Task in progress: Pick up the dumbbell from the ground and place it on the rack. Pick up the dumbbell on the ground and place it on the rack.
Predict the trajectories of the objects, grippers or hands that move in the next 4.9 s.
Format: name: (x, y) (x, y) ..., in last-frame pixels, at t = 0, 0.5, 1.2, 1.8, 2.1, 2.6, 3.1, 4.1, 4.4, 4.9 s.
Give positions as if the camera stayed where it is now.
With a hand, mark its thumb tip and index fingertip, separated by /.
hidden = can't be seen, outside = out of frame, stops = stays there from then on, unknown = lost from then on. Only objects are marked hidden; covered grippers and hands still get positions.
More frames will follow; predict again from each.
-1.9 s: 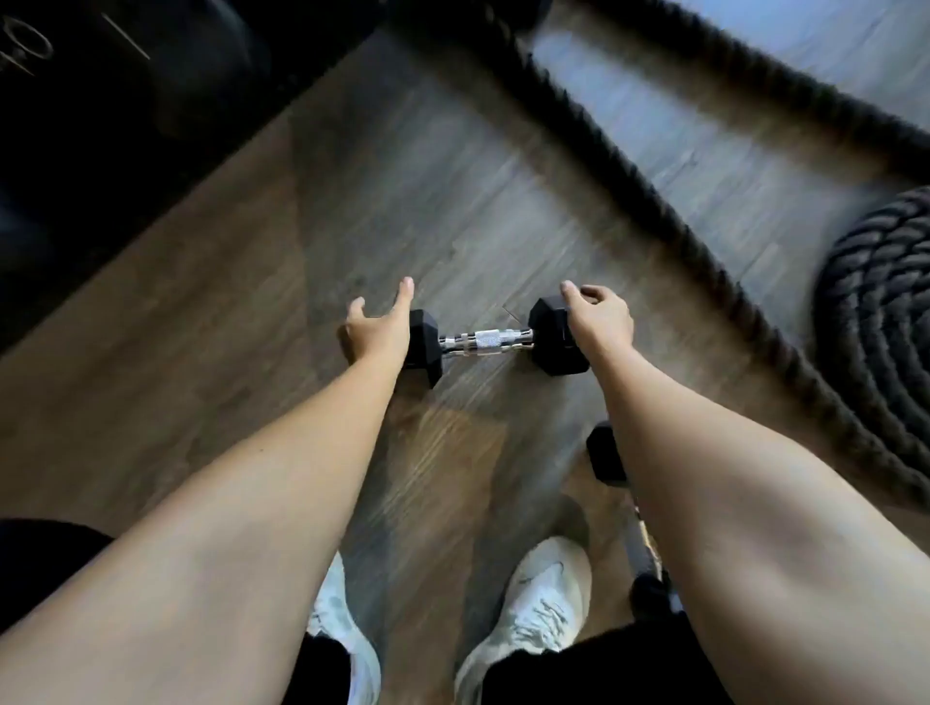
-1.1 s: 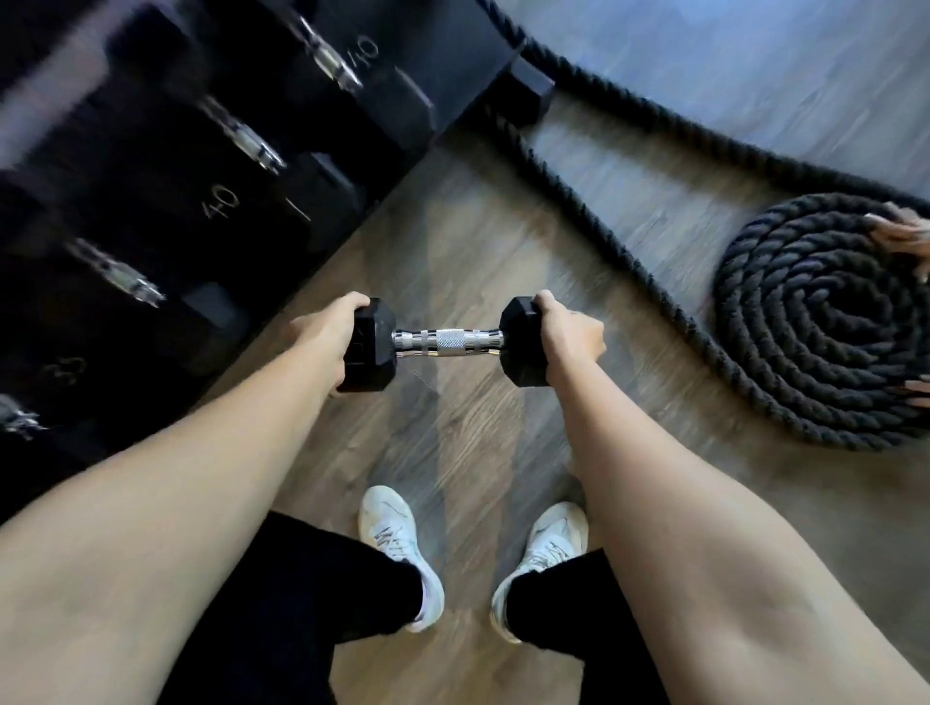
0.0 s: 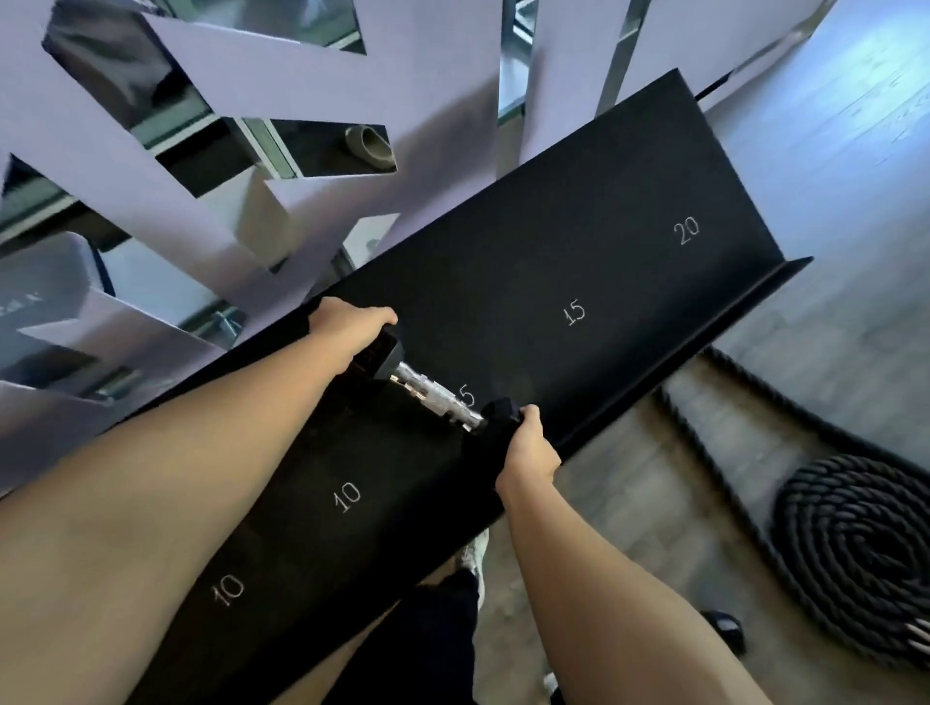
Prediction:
small black hex dumbbell: (434, 395) (448, 396) (470, 419) stops
small black hex dumbbell: (725, 640) (725, 640) (725, 640) (725, 640) (725, 640) (721, 674) (734, 691) (674, 316) (585, 291) (571, 305)
left hand: (401, 311)/(363, 315) (422, 313)/(405, 316) (798, 334)/(750, 292) outside outside (764, 659)/(732, 627) (767, 658)/(742, 633) (625, 203)/(560, 225) (554, 193)/(513, 208) (551, 227)/(515, 229)
right hand: (525, 403)/(514, 423) (539, 400)/(527, 407) (904, 437)/(916, 432) outside outside outside outside (843, 316)/(820, 354) (694, 299)/(682, 329) (647, 323)/(635, 344)

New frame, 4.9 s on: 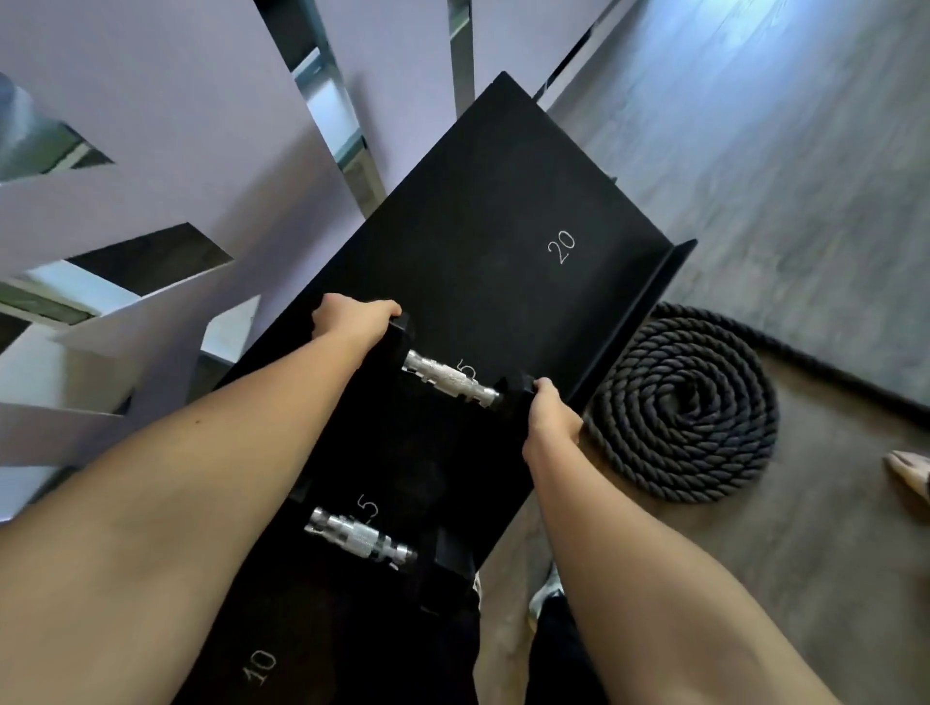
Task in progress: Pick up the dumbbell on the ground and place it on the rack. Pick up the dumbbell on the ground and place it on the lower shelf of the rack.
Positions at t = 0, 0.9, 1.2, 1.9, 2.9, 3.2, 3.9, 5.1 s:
small black hex dumbbell: (450, 379) (471, 396) (471, 396) (471, 396) (471, 396) (471, 396) (471, 396) hidden
left hand: (400, 305)/(362, 317) (469, 318)/(417, 291) (429, 374)/(309, 305) unknown
right hand: (535, 379)/(531, 401) (559, 327)/(572, 315) (484, 323)/(518, 227) unknown

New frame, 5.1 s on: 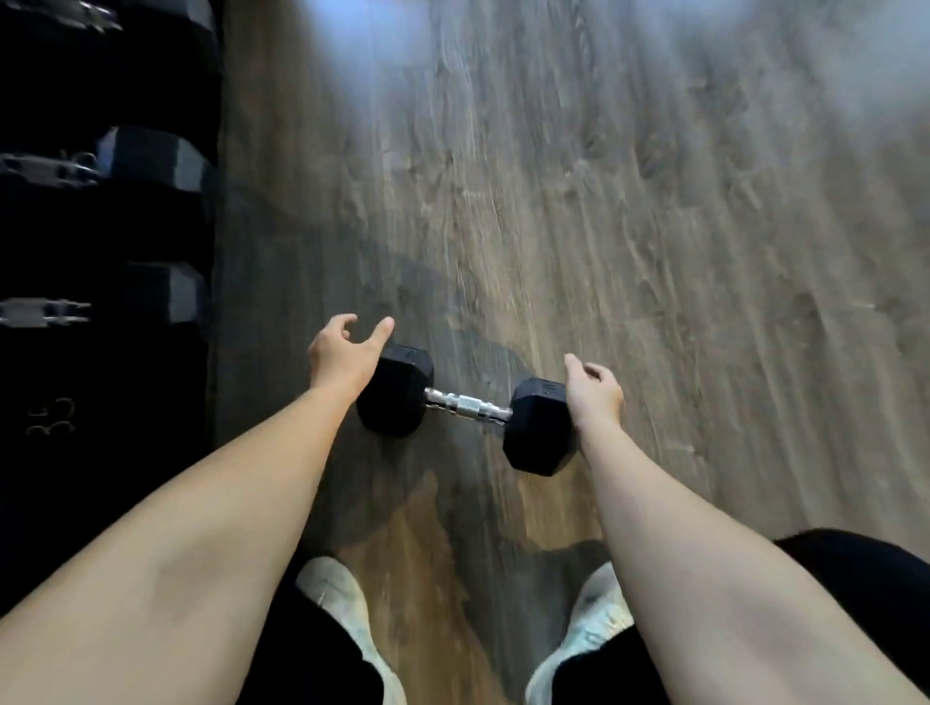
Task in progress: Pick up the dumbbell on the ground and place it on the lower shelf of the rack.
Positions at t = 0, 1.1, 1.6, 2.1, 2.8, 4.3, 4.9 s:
large black hex dumbbell: (466, 407) (468, 413) (365, 375) (91, 411) (50, 442) outside outside
left hand: (388, 321)/(358, 322) (388, 367)/(390, 382) (215, 328)/(223, 353) outside outside outside outside
right hand: (564, 361)/(574, 374) (542, 391)/(543, 402) (460, 346)/(461, 349) (210, 325)/(231, 354) (148, 355)/(180, 381) (90, 446)/(70, 422) (63, 418)/(78, 425)

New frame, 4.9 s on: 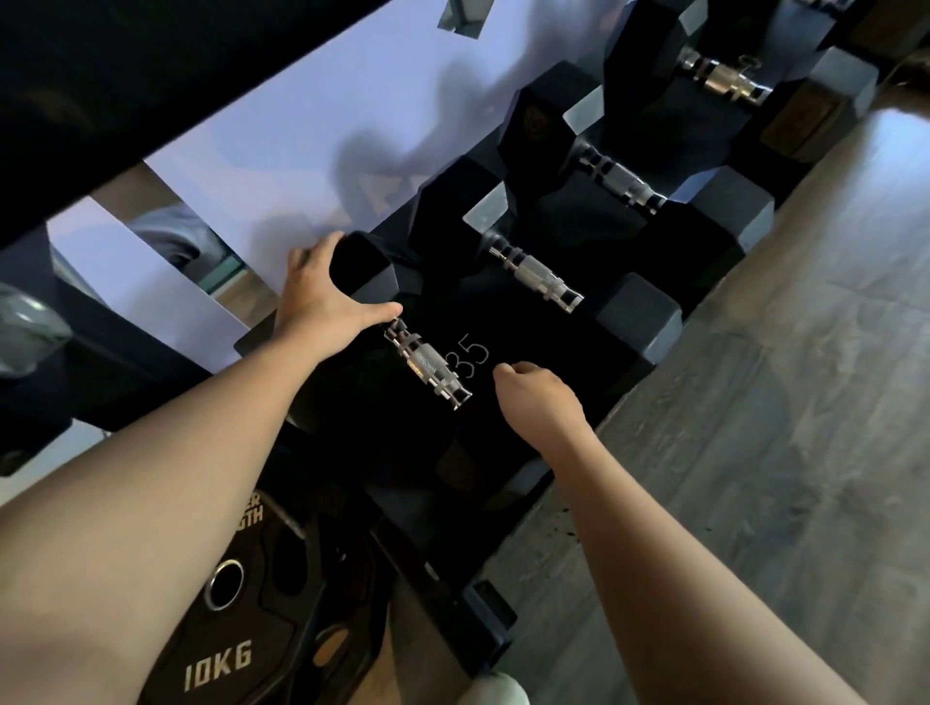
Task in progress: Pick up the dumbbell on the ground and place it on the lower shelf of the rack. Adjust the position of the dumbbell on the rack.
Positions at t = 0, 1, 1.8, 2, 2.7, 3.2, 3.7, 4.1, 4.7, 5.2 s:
large black hex dumbbell: (429, 365) (424, 391) (422, 386) (422, 386) hidden hidden hidden hidden hidden hidden
left hand: (397, 308)/(344, 239) (385, 333)/(319, 262) (585, 255)/(523, 225) outside/(898, 232) unknown
right hand: (502, 369)/(493, 379) (506, 387)/(493, 386) (710, 347)/(710, 377) outside unknown

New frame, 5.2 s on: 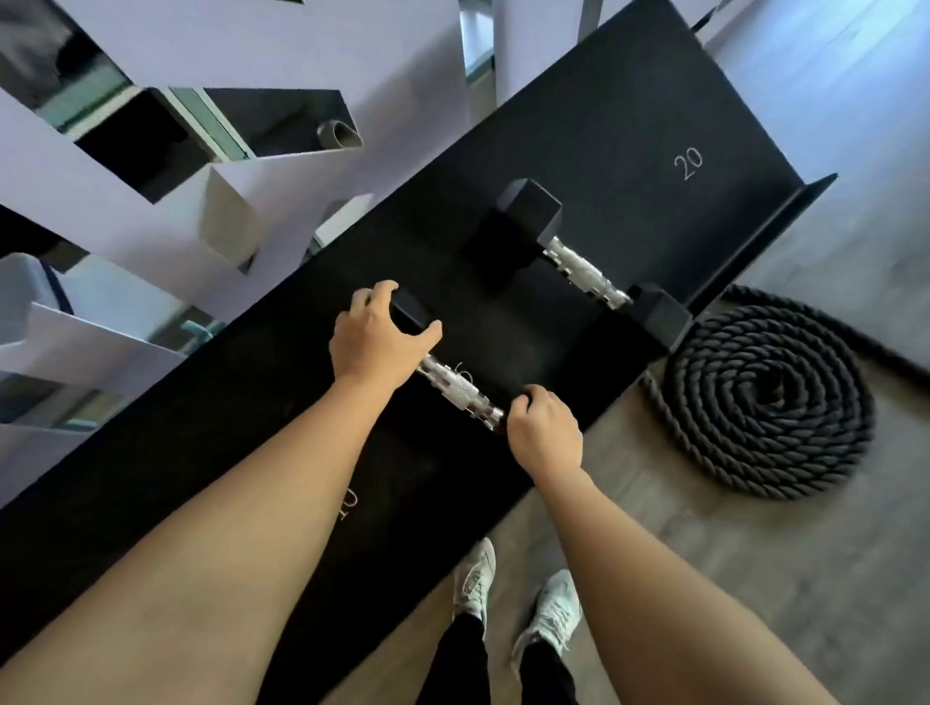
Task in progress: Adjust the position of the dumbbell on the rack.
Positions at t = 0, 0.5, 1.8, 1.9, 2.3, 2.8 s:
left hand: (437, 323)/(390, 288) (450, 315)/(414, 277) (558, 235)/(535, 186) (559, 236)/(539, 185) (560, 236)/(543, 182) (561, 214)/(540, 160)
right hand: (525, 397)/(521, 394) (530, 409)/(523, 409) (597, 339)/(647, 286) (592, 343)/(643, 294) (588, 347)/(640, 301) (616, 300)/(660, 276)

